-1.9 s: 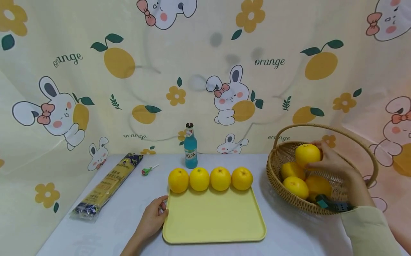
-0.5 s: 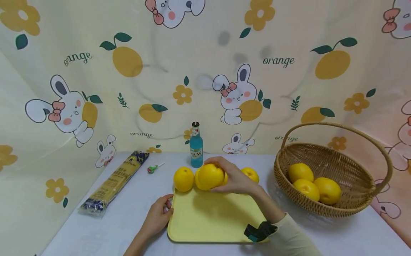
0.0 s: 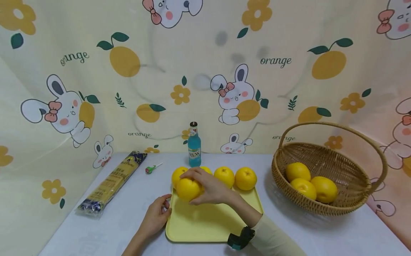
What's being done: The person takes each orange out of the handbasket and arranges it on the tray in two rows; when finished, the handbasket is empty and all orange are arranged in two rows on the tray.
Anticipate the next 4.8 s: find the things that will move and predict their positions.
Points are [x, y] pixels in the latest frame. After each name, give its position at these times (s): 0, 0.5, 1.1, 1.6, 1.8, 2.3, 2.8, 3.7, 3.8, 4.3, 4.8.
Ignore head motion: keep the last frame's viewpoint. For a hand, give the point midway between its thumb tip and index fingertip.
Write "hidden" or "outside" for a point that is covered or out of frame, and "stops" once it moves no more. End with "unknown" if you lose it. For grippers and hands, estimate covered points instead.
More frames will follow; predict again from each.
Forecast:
yellow orange: [189, 188] [182, 200] stops
right hand: [189, 190] [182, 201] [182, 202] [181, 201] [181, 201] [182, 201] [183, 199] [245, 161] [257, 158] [293, 153] [301, 157]

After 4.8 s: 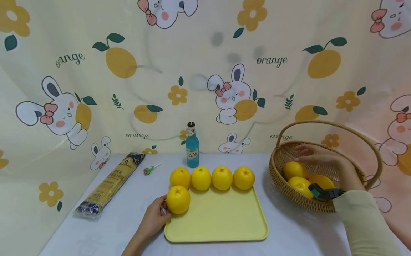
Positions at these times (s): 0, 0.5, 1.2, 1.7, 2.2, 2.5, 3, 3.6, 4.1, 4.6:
yellow orange: [295, 171] [295, 171] [294, 165] [287, 157] [261, 167] [239, 174] [210, 189] [202, 199] stops
right hand: [299, 155] [296, 166] [295, 160] [291, 152] [265, 162] [243, 170] [214, 188] [204, 198] [204, 198] [207, 197]

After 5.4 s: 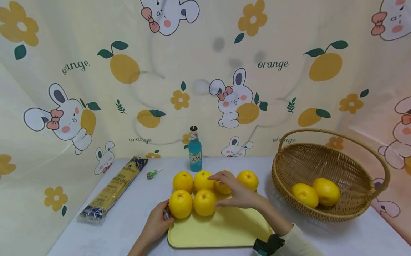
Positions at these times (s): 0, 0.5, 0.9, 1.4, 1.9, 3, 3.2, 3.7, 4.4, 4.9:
yellow orange: [326, 192] [326, 192] [326, 192] [326, 192] [326, 193] [290, 161] [278, 165] [249, 184] [231, 205] [229, 204]
right hand: [217, 191] [276, 161] [301, 170] [317, 176] [322, 180] [291, 158] [280, 162] [252, 182] [234, 204] [232, 203]

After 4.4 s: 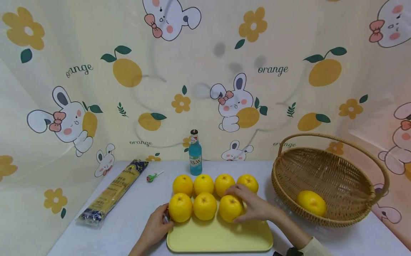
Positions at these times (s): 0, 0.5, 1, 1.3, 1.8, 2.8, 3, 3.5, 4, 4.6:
yellow orange: [311, 203] [311, 203] [311, 203] [311, 203] [311, 203] [311, 203] [311, 203] [313, 203] [315, 205] [302, 178]
right hand: [234, 207] [232, 207] [233, 207] [233, 206] [233, 205] [297, 175] [306, 179] [309, 190] [309, 192] [302, 176]

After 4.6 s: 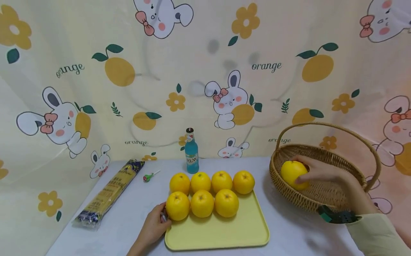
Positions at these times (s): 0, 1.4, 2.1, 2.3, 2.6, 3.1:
yellow orange: [295, 174] [254, 199] [251, 202] [251, 201] [250, 201] hidden
right hand: [296, 171] [256, 198] [252, 202] stops

